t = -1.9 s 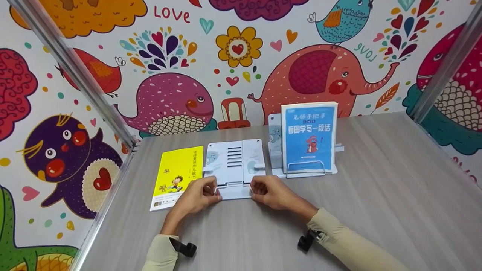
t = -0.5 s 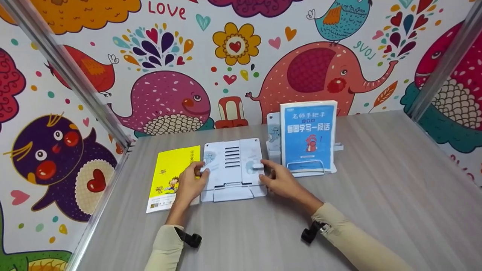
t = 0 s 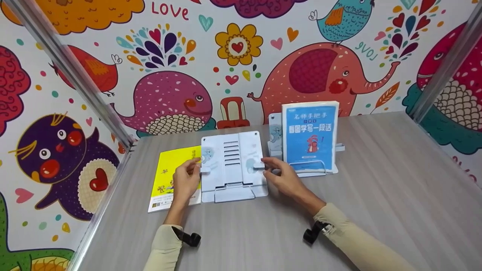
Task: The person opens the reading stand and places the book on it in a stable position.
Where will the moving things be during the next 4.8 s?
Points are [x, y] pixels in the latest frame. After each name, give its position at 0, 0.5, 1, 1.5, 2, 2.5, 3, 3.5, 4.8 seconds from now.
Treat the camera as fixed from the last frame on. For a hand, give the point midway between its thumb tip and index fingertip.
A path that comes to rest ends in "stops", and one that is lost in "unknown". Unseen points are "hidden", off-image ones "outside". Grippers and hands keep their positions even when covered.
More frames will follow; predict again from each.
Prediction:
white folding reading stand: [233, 165] [231, 163] [230, 162] [229, 158] [229, 158] [231, 163] [231, 162] [228, 162] [220, 167]
left hand: [199, 165] [197, 164] [196, 164] [194, 160] [195, 163] [196, 169] [196, 170] [193, 165] [200, 152]
right hand: [262, 169] [263, 166] [263, 164] [263, 163] [264, 164] [266, 170] [266, 172] [259, 177] [239, 199]

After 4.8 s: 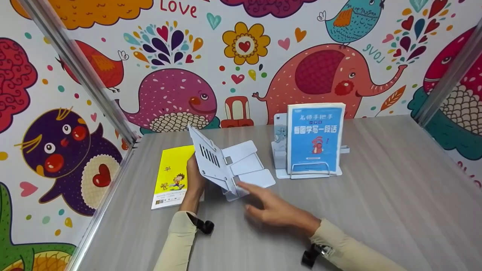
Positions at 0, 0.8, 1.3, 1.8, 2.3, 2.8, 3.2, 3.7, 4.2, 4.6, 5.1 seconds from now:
white folding reading stand: [224, 166] [224, 165] [224, 165] [231, 169] [231, 171] [232, 178] [232, 180] [232, 178] stops
left hand: [204, 151] [200, 153] [204, 152] [217, 151] [222, 152] [240, 162] [245, 165] [241, 164] [241, 164] [227, 150] [219, 163]
right hand: [242, 198] [259, 186] [256, 186] [255, 191] [257, 190] [247, 197] [245, 199] [245, 199] [245, 199] [243, 196] [227, 213]

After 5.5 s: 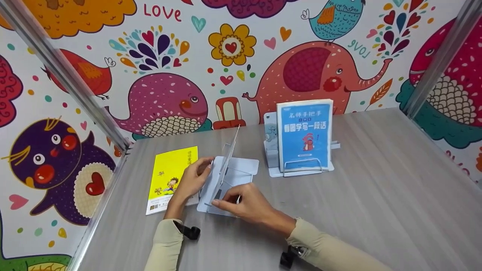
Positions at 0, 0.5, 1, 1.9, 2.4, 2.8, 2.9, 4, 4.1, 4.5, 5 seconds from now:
white folding reading stand: [225, 176] [225, 175] [228, 172] [231, 166] [230, 166] [227, 162] [227, 162] [226, 158] [226, 157] [225, 154] [227, 153]
left hand: [213, 165] [213, 166] [213, 166] [209, 170] [206, 171] [205, 173] [205, 173] [203, 167] stops
right hand: [216, 209] [217, 205] [225, 202] [247, 193] [247, 189] [249, 183] [250, 182] [257, 174] stops

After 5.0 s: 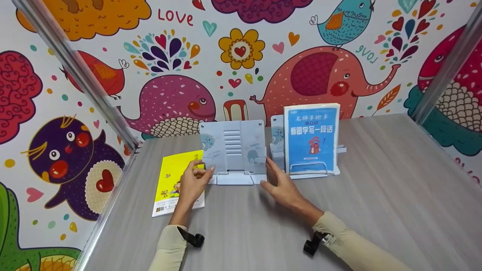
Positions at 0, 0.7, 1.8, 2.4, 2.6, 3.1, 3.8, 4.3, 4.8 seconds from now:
left hand: [209, 167] [207, 169] [204, 169] [179, 175] [175, 177] [171, 179] [168, 182] stops
right hand: [263, 172] [263, 173] [264, 171] [249, 185] [240, 191] [223, 204] [212, 204] [210, 204] [209, 206]

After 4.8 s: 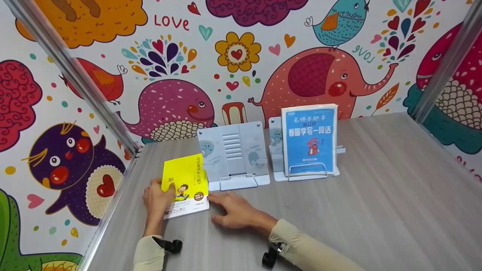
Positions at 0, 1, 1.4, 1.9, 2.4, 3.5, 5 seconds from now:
yellow book: [185, 184] [176, 172] [177, 169] [183, 163] [207, 152] [237, 126] hidden
left hand: [165, 185] [149, 182] [151, 179] [157, 171] [181, 163] [208, 139] unknown
right hand: [209, 210] [206, 205] [208, 200] [217, 192] [241, 176] [262, 151] unknown

